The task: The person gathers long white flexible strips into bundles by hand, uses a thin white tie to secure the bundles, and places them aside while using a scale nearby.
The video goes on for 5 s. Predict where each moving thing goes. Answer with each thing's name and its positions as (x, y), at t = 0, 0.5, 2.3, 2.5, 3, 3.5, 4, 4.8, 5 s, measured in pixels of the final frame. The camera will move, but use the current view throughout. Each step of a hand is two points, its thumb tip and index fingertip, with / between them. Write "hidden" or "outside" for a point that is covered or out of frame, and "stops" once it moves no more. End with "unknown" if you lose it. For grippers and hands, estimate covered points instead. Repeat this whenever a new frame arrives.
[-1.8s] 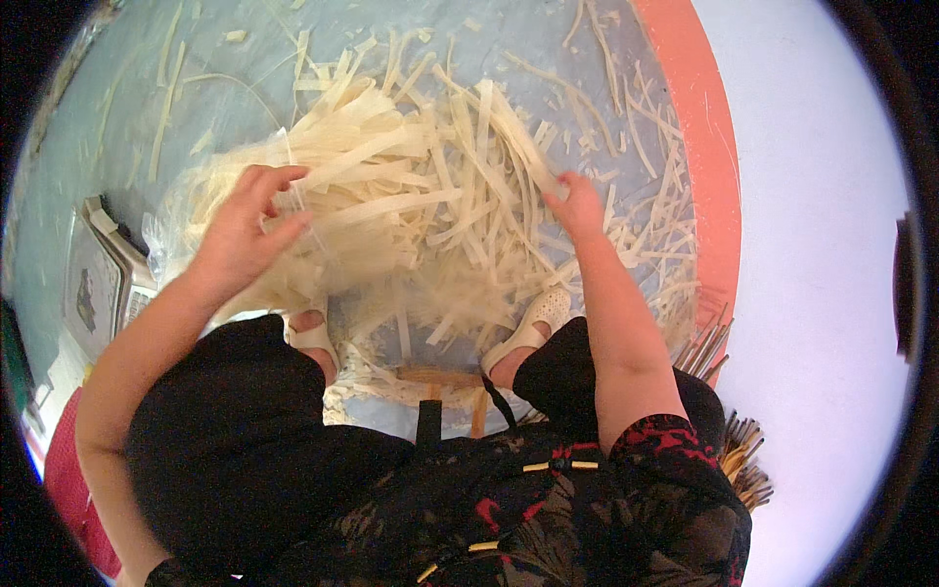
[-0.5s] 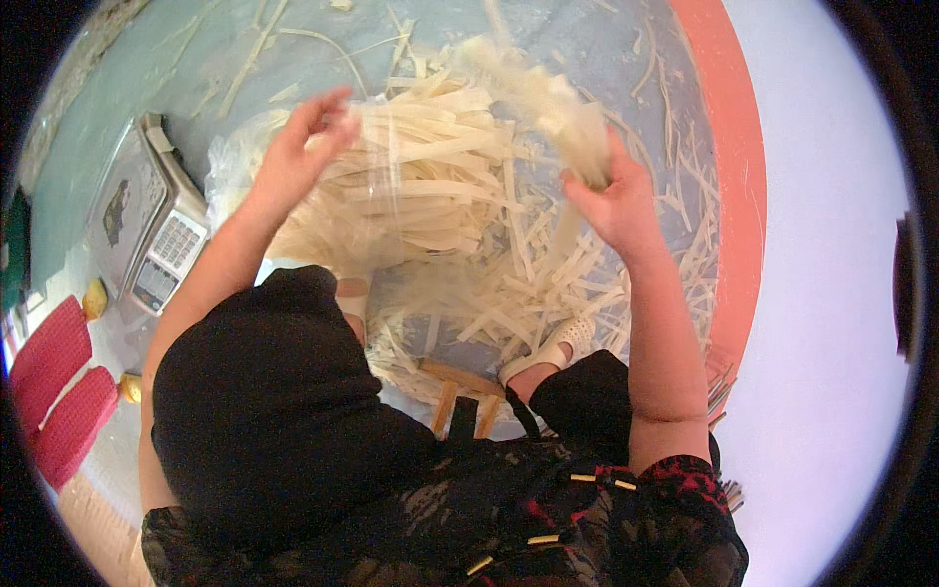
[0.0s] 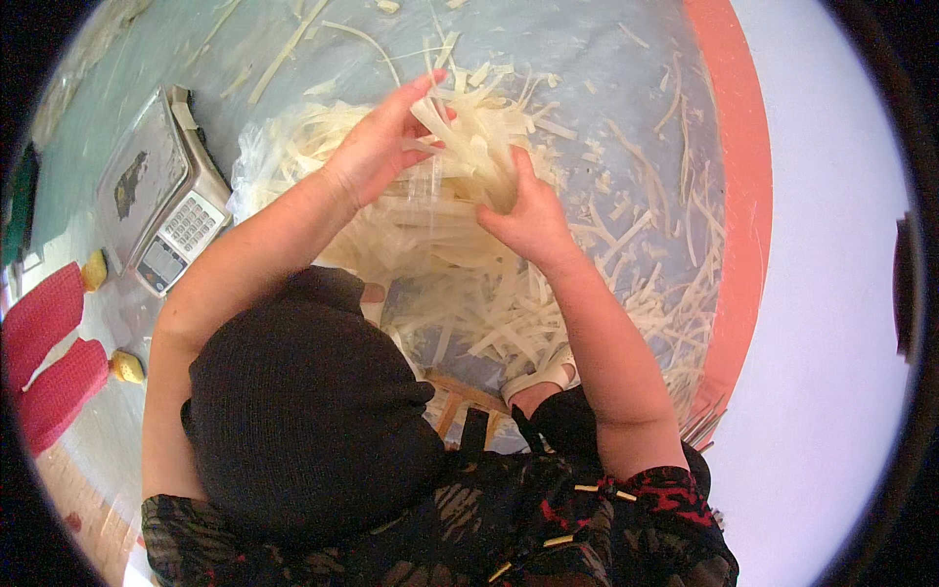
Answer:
clear plastic bag of pale strips: (352, 183) (352, 183) (337, 177) (330, 173) (348, 170) (354, 173) (347, 172) (348, 176) (357, 184)
handful of pale strips: (481, 158) (471, 155) (455, 167) (448, 169) (442, 177) hidden hidden hidden hidden
left hand: (424, 86)/(449, 84) (435, 108)/(446, 93) (414, 210)/(414, 199) (388, 179)/(391, 175) (401, 180)/(404, 176) (431, 220)/(429, 215) (416, 187)/(397, 183) (388, 220)/(389, 221) (383, 169)/(387, 167)
right hand: (486, 205)/(503, 150) (466, 181)/(484, 133) (434, 197)/(419, 165) (428, 196)/(417, 155) (402, 215)/(393, 197) (446, 201)/(470, 164) (438, 160)/(453, 121) (555, 116)/(552, 123) (539, 137)/(528, 143)

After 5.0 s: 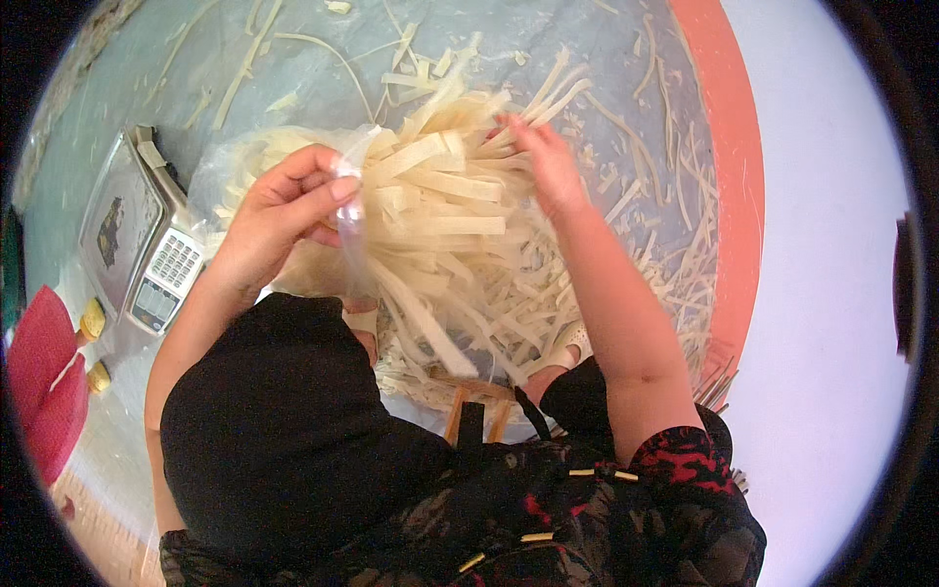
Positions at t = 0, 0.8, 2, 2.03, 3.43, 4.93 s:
clear plastic bag of pale strips: (326, 203) (296, 233) (300, 218) (299, 213) (345, 197) (239, 103)
small bunch of pale strips: (536, 110) (472, 162) (441, 209) (438, 202) hidden hidden
left hand: (349, 184)/(352, 181) (371, 235)/(366, 247) (337, 180)/(338, 186) (346, 179)/(345, 186) (451, 110)/(451, 90) (121, 42)/(126, 40)
right hand: (512, 121)/(503, 128) (452, 170)/(449, 176) (431, 190)/(408, 201) (404, 207)/(392, 218) (454, 79)/(459, 60) (498, 229)/(480, 200)

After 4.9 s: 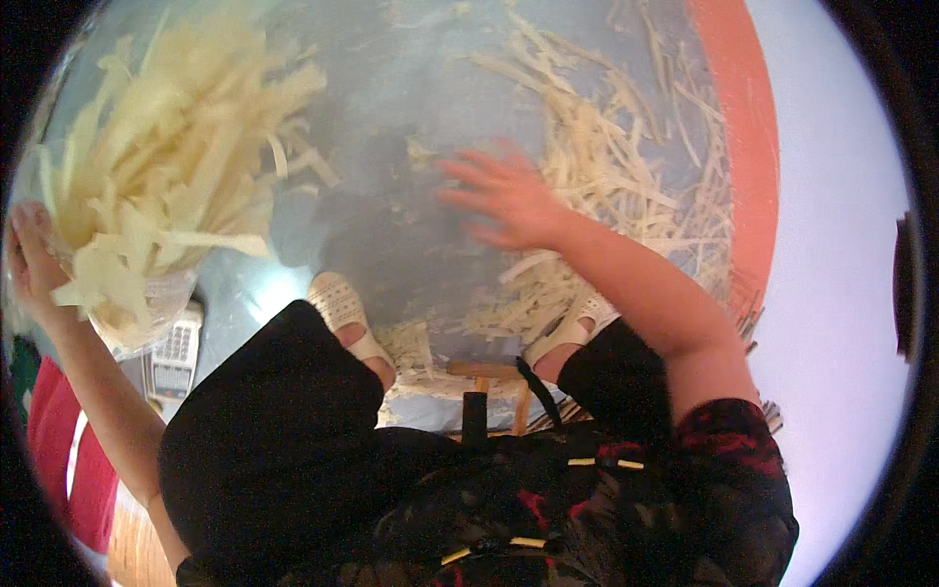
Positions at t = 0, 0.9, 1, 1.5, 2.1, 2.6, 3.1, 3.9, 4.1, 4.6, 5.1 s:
clear plastic bag of pale strips: (159, 191) (273, 139) stops
long bundle of pale strips: (602, 169) (602, 169) (602, 169) (602, 169) (617, 202) (641, 179) (629, 180) (637, 185) (644, 191) (660, 225) (725, 245)
right hand: (473, 222)/(445, 197) (512, 343)/(500, 325) (516, 325)/(506, 300) (793, 259)/(778, 240) (628, 246)/(644, 238) (707, 163)/(717, 159) (682, 188)/(686, 186) (637, 239)/(647, 220) (670, 235)/(665, 214) (660, 219)/(646, 202) (724, 242)/(711, 218)

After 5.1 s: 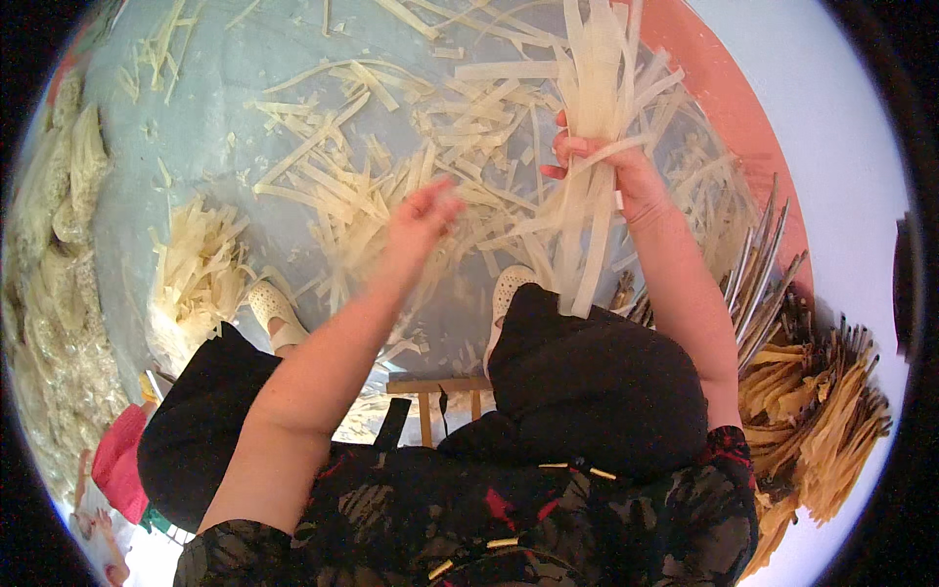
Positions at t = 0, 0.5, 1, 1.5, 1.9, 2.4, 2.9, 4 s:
long bundle of pale strips: (594, 147) (568, 196) (496, 177) (450, 178) (473, 175) (524, 178) (598, 134) (622, 153)
left hand: (458, 206)/(454, 185) (492, 212)/(461, 193) (528, 187)/(499, 182) (462, 160)/(461, 156) (493, 167)/(490, 164) (537, 184)/(528, 191) (306, 184)/(298, 129) (374, 53)/(371, 36)
right hand: (573, 145)/(554, 122) (550, 217)/(566, 197) (487, 215)/(494, 185) (625, 102)/(671, 124) (580, 166)/(596, 157) (495, 205)/(498, 185) (579, 142)/(582, 123) (600, 161)/(618, 149)

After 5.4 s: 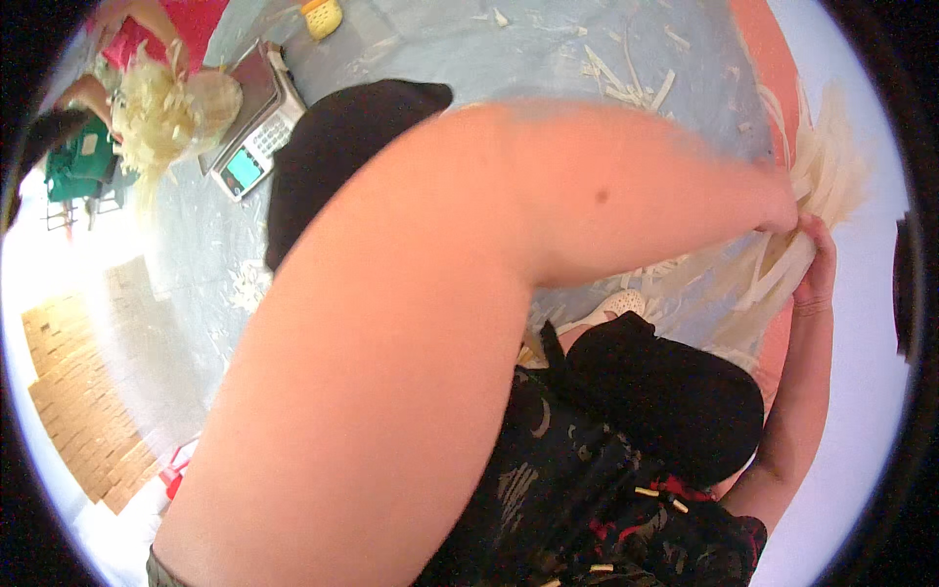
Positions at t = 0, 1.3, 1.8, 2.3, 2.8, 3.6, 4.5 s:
clear plastic bag of pale strips: (173, 114) (224, 107) (219, 118) (217, 113) (227, 85) (329, 7) (449, 30)
long bundle of pale strips: (795, 227) (778, 246) (773, 218) (764, 239) (715, 215) (716, 158) (652, 80)
left hand: (799, 225)/(788, 206) (204, 104)/(191, 101) (208, 107)/(201, 99) (197, 164)/(200, 159) (212, 74)/(202, 73) outside (725, 102)/(700, 87)
right hand: (808, 217)/(796, 196) (794, 209)/(781, 201) (771, 185)/(765, 180) (769, 204)/(762, 195) (715, 177)/(740, 161) (692, 138)/(712, 118) (587, 90)/(639, 45)

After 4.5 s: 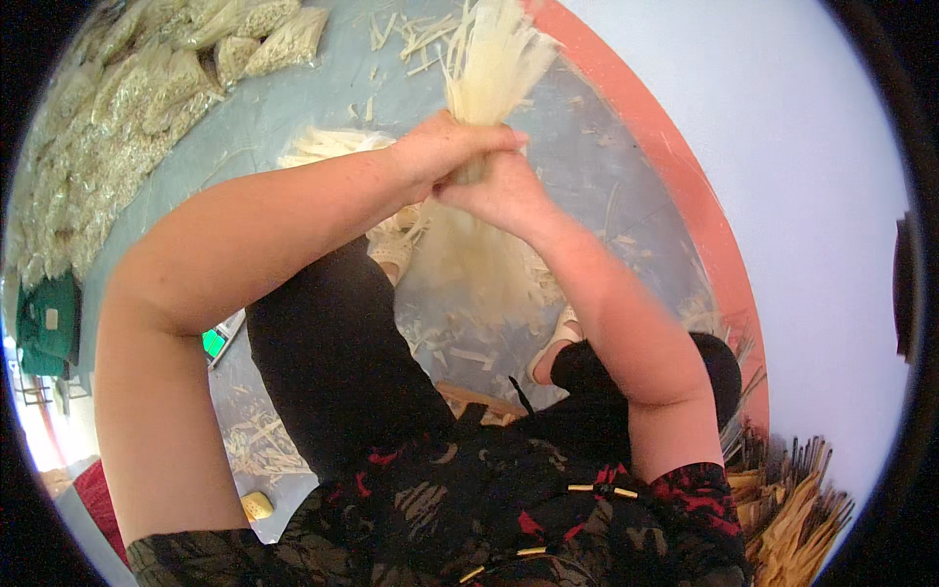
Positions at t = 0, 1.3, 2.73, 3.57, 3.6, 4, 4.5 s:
clear plastic bag of pale strips: (349, 158) (349, 158) (349, 158) (353, 190) (353, 190) (353, 183) (360, 182)
long bundle of pale strips: (477, 154) (461, 270) (412, 154) (427, 174) (430, 179) (434, 206) (420, 204)
left hand: (523, 139)/(515, 138) (473, 222)/(493, 218) (392, 107)/(401, 118) (388, 185)/(387, 184) (384, 185)/(385, 184) (358, 182)/(366, 181) (365, 184)/(369, 179)
right hand: (437, 184)/(463, 134) (432, 58)/(428, 61) (395, 163)/(413, 110) (430, 191)/(431, 144) (432, 199)/(430, 153) (448, 224)/(433, 182) (403, 220)/(390, 163)

